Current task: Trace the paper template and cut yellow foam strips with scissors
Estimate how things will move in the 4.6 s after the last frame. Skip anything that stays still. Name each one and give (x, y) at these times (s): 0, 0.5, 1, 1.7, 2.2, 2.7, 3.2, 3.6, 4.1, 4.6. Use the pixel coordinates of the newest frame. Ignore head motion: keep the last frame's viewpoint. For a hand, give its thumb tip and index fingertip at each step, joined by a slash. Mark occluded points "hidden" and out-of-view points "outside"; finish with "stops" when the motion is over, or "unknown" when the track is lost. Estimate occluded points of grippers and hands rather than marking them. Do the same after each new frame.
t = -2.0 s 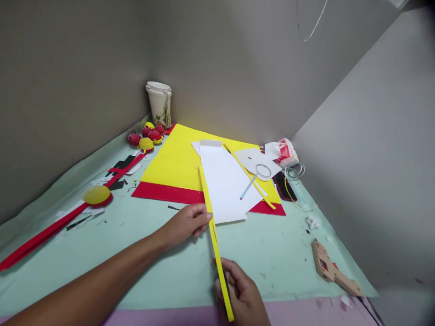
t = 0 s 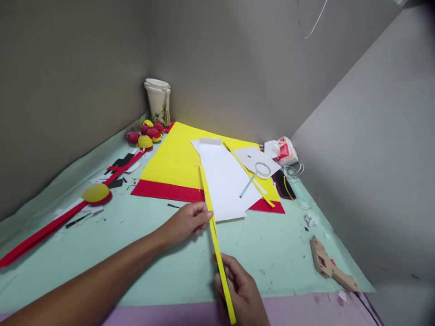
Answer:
long yellow foam strip: (215, 239) (215, 240) (215, 240) (214, 238) (209, 227) (213, 226) (208, 220) (208, 220) (206, 215) (206, 215)
black-handled scissors: (224, 273) (224, 272) (223, 273) (222, 268) (214, 252) (223, 247) (220, 244) (216, 250) stops
left hand: (216, 213)/(206, 222) (216, 214)/(207, 222) (216, 214)/(206, 223) (215, 211)/(206, 221) (216, 210)/(206, 221) (218, 213)/(210, 223) (215, 209)/(207, 220) (218, 212)/(210, 222) (216, 213)/(214, 223) (216, 217)/(213, 224)
right hand: (214, 276)/(209, 262) (212, 273)/(207, 260) (213, 273)/(208, 261) (209, 270)/(210, 255) (205, 251)/(206, 239) (221, 252)/(216, 242) (222, 249)/(213, 241) (263, 159)/(262, 155) (258, 152)/(261, 148) (260, 153)/(260, 148)

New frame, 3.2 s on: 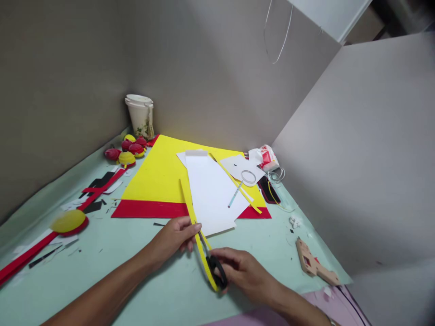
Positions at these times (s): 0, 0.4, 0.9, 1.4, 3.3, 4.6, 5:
white tissue: (256, 156) (256, 156) (254, 154) (255, 153) hidden (176, 261) (255, 210)
right hand: (213, 267)/(204, 260) (248, 169)/(247, 164) (244, 162)/(246, 157) (246, 161)/(246, 157) unknown

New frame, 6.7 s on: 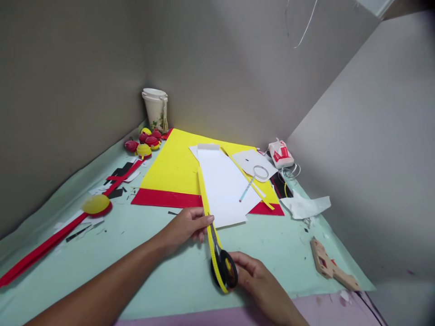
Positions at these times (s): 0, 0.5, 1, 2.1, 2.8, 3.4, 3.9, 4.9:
long yellow foam strip: (209, 227) (207, 225) (209, 230) (210, 237) (213, 240) (213, 241) (214, 241) (217, 245)
black-handled scissors: (220, 254) (222, 249) (220, 254) (220, 262) (222, 263) (221, 261) (222, 260) (225, 265)
left hand: (216, 217)/(208, 228) (212, 211)/(209, 222) (215, 214)/(211, 225) (209, 209)/(203, 217) (211, 212)/(204, 218) (212, 214)/(206, 219) (213, 215)/(206, 219) (214, 217)/(208, 226)
right hand: (227, 266)/(218, 263) (241, 266)/(221, 256) (230, 267)/(217, 260) (220, 285)/(214, 260) (218, 274)/(213, 255) (218, 268)/(213, 251) (218, 266)/(213, 249) (222, 271)/(214, 252)

